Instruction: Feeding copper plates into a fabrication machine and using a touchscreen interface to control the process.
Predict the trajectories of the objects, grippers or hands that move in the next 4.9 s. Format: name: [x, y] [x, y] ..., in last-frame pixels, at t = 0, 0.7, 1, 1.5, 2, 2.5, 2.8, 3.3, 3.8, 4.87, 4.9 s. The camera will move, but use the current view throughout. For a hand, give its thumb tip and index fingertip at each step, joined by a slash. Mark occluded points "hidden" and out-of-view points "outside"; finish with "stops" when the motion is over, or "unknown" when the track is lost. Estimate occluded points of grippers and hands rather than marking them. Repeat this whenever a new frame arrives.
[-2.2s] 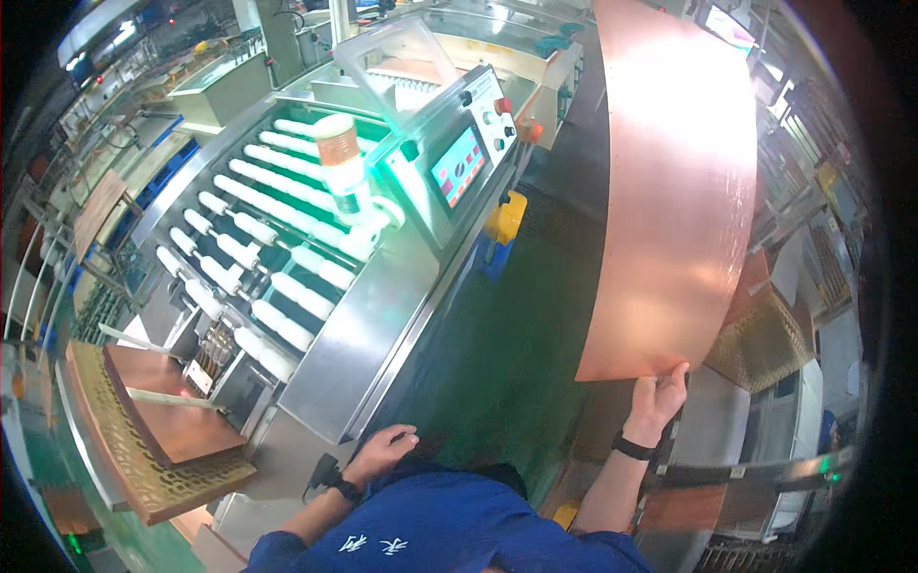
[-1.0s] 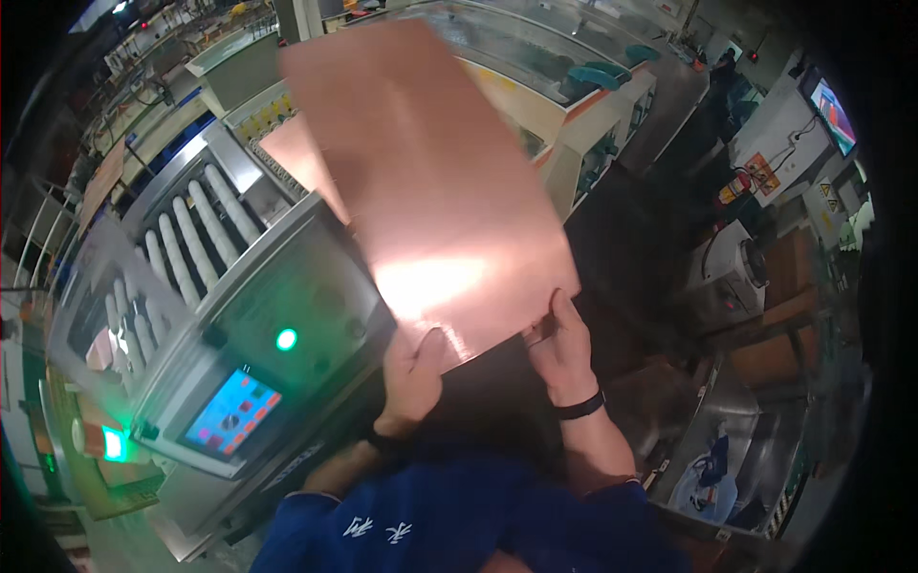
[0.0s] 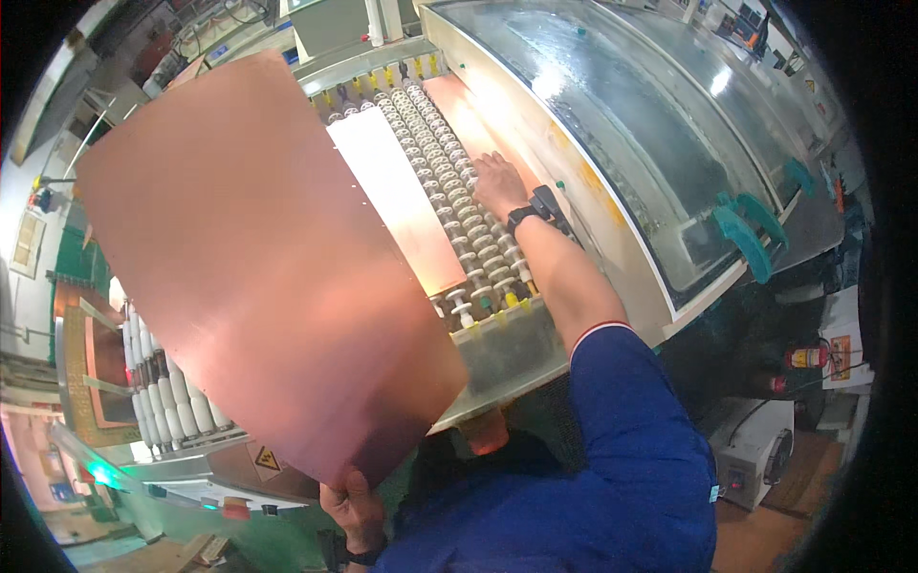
copper plate: [273, 265] [271, 268] [263, 268] [294, 290] [296, 306] [245, 374] [319, 306] [355, 229] [362, 222] [384, 209] [381, 211]
copper plate: [480, 136] [499, 143] hidden hidden hidden hidden hidden hidden hidden hidden hidden
copper plate: [394, 193] [391, 179] [414, 176] [444, 174] [439, 176] [403, 225] stops
left hand: [354, 476]/[344, 457] [352, 464]/[350, 459] [351, 466]/[345, 451] [351, 446]/[348, 431] [364, 429]/[359, 409] [369, 417]/[365, 390] [386, 425]/[357, 394] [399, 430]/[381, 405] [407, 436]/[390, 410] stops
right hand: [482, 180]/[479, 164] [378, 261]/[364, 227] [407, 256]/[400, 222] [456, 237]/[449, 203] [445, 250]/[445, 216] [473, 279]/[457, 278] [463, 240]/[452, 241] [454, 206]/[449, 207] [459, 207]/[455, 210] [481, 193]/[482, 196] [477, 194]/[479, 196]

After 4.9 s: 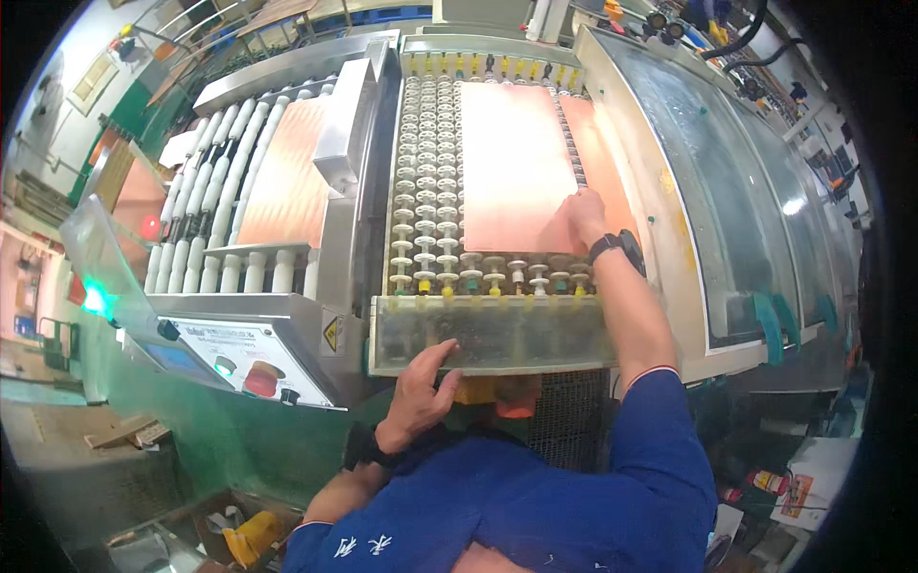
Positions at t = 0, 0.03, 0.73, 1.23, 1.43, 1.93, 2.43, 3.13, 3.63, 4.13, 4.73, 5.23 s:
copper plate: [516, 168] [514, 168] [520, 168] [531, 169] [551, 163] [551, 163] [551, 163] [551, 163] [591, 169] [589, 169] [582, 190] [582, 190]
copper plate: [291, 175] [291, 175] [291, 175] [291, 175] [291, 175] [428, 162] [452, 167] [452, 175] [464, 177] stops
left hand: [457, 374]/[452, 343] [457, 374]/[452, 343] [451, 376]/[448, 347] [452, 377]/[448, 347] [455, 377]/[452, 347] [458, 380]/[454, 350] [455, 378]/[454, 349] [452, 376]/[449, 349] [451, 376]/[448, 350] [451, 376]/[448, 350] [461, 377]/[459, 348] [419, 425]/[418, 408]
right hand: [571, 198]/[570, 201] [569, 197]/[567, 200] [559, 204]/[571, 201] [537, 214]/[552, 207] [495, 206]/[506, 201] [470, 195]/[480, 195] [512, 191]/[506, 183] [512, 209]/[507, 203] [519, 215]/[525, 209] [549, 216]/[551, 210] [505, 242]/[507, 221] [505, 235]/[506, 215]

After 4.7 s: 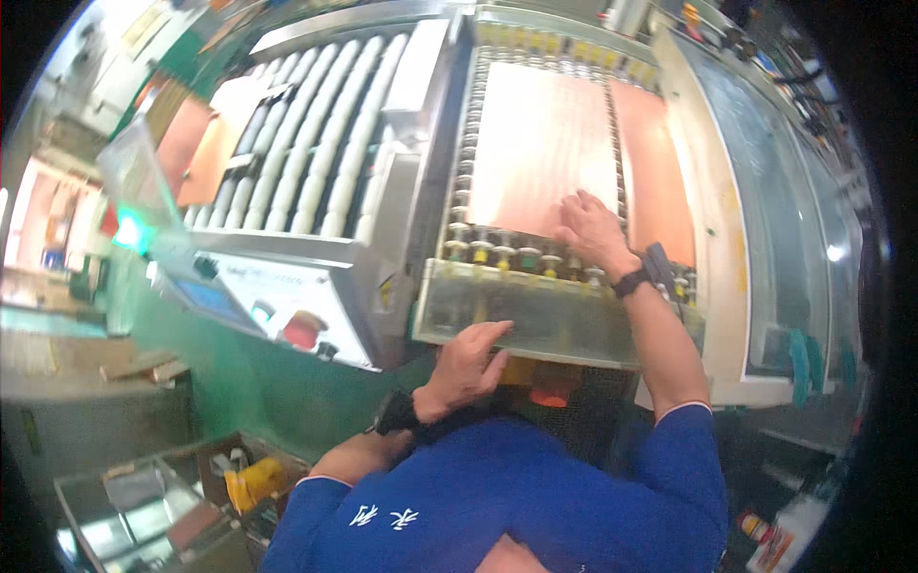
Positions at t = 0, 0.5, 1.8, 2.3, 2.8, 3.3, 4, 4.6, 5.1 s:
copper plate: [545, 150] [542, 151] [572, 159] [594, 162] [640, 174] stops
copper plate: [219, 139] [219, 139] [219, 139] [219, 139] [219, 139] [453, 145] [505, 150] [517, 147] [516, 141]
left hand: [505, 354]/[509, 323] [457, 397]/[460, 379] [286, 358]/[288, 357] [321, 393]/[321, 388] [333, 397]/[333, 399] [347, 416]/[342, 420] [348, 406]/[347, 406] [350, 422]/[348, 421] [354, 418]/[352, 416]
right hand: [567, 224]/[571, 203] [569, 218]/[572, 197] [541, 233]/[566, 224] [540, 224]/[566, 213] [498, 203]/[517, 191] [502, 181]/[511, 185] [585, 189]/[582, 167] [592, 189]/[586, 179] [577, 187]/[575, 186]

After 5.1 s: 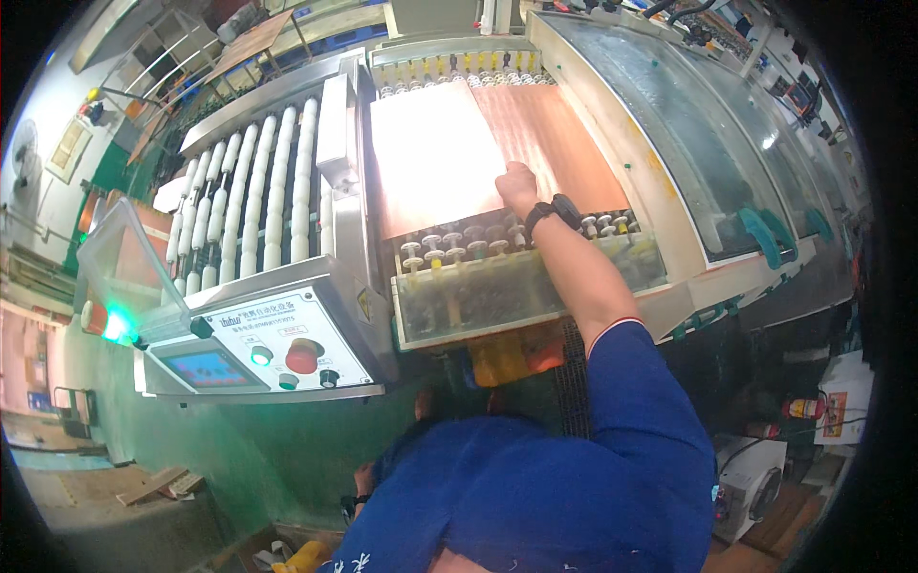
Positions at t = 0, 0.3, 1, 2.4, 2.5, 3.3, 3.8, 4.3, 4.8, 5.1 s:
copper plate: [435, 158] [435, 161] [407, 164] stops
left hand: [378, 467]/[375, 466] [374, 461]/[374, 460] [248, 448]/[251, 445] [193, 362]/[188, 354] [193, 362]/[188, 355] unknown
right hand: [501, 181]/[500, 180] [500, 188]/[504, 185] [471, 210]/[473, 189] [222, 415]/[213, 370] [224, 418]/[216, 373] [233, 421]/[227, 380] [238, 415]/[225, 374] [243, 415]/[231, 381] [252, 418]/[239, 386] [236, 415]/[224, 376]

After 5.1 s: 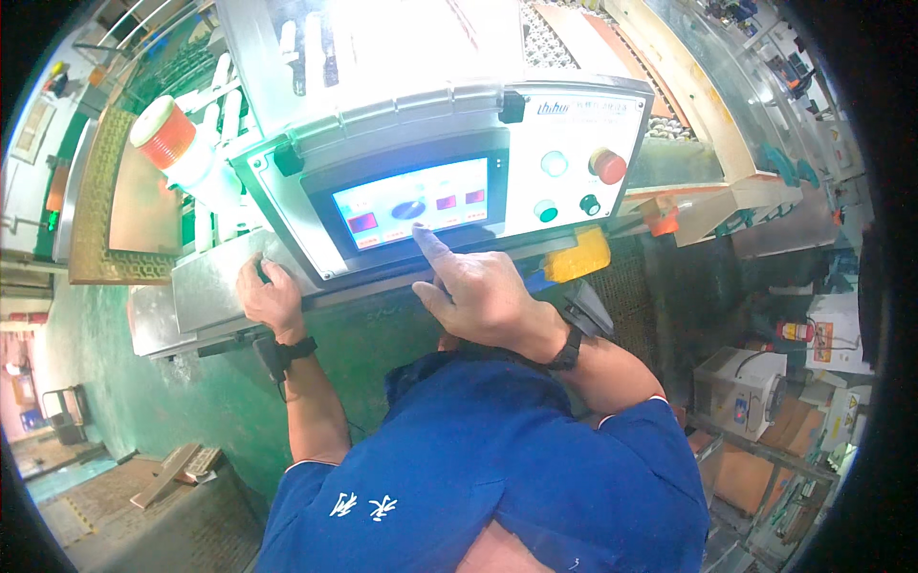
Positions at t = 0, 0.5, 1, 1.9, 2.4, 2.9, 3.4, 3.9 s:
right hand: [425, 289]/[421, 224] [423, 274]/[421, 207] [448, 295]/[447, 235] [424, 293]/[422, 221] [424, 292]/[422, 222] [423, 288]/[422, 216] stops

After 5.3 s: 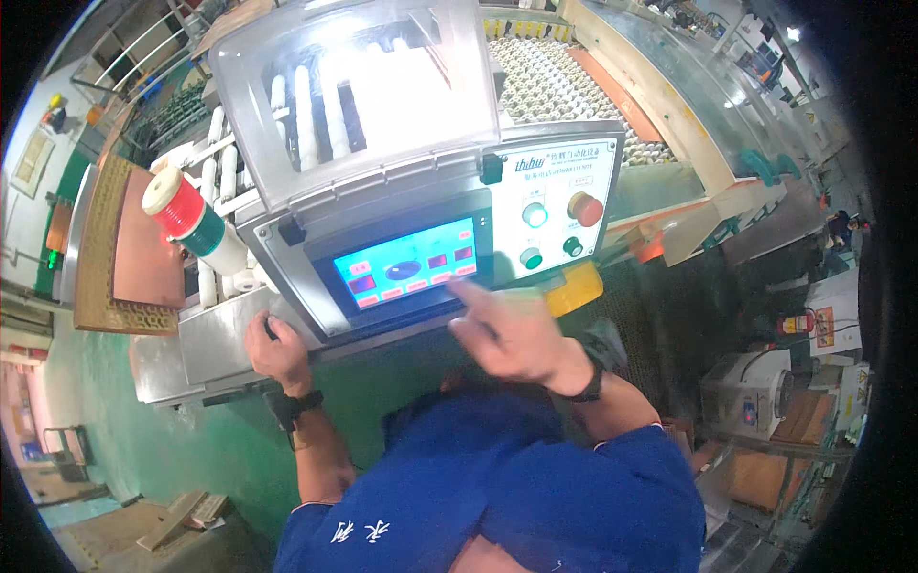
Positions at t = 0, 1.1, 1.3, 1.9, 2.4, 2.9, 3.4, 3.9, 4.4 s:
copper plate: [402, 93] [414, 119] [400, 123] [410, 118] [396, 114] [398, 118] [401, 118] [410, 114] [469, 109]
left hand: [272, 322]/[264, 312] [233, 368]/[230, 362] [228, 395]/[224, 383] [334, 339]/[309, 326] [350, 346]/[316, 332] [382, 314]/[352, 298] [423, 311]/[392, 292] [350, 352]/[315, 345] [284, 387]/[261, 388]
right hand: [464, 320]/[459, 269] [498, 137]/[498, 146] [493, 138]/[498, 149] [513, 130]/[516, 139] [506, 129]/[509, 138] [510, 125]/[510, 132] [507, 128]/[510, 137] [510, 131]/[513, 141] [549, 134]/[550, 141]

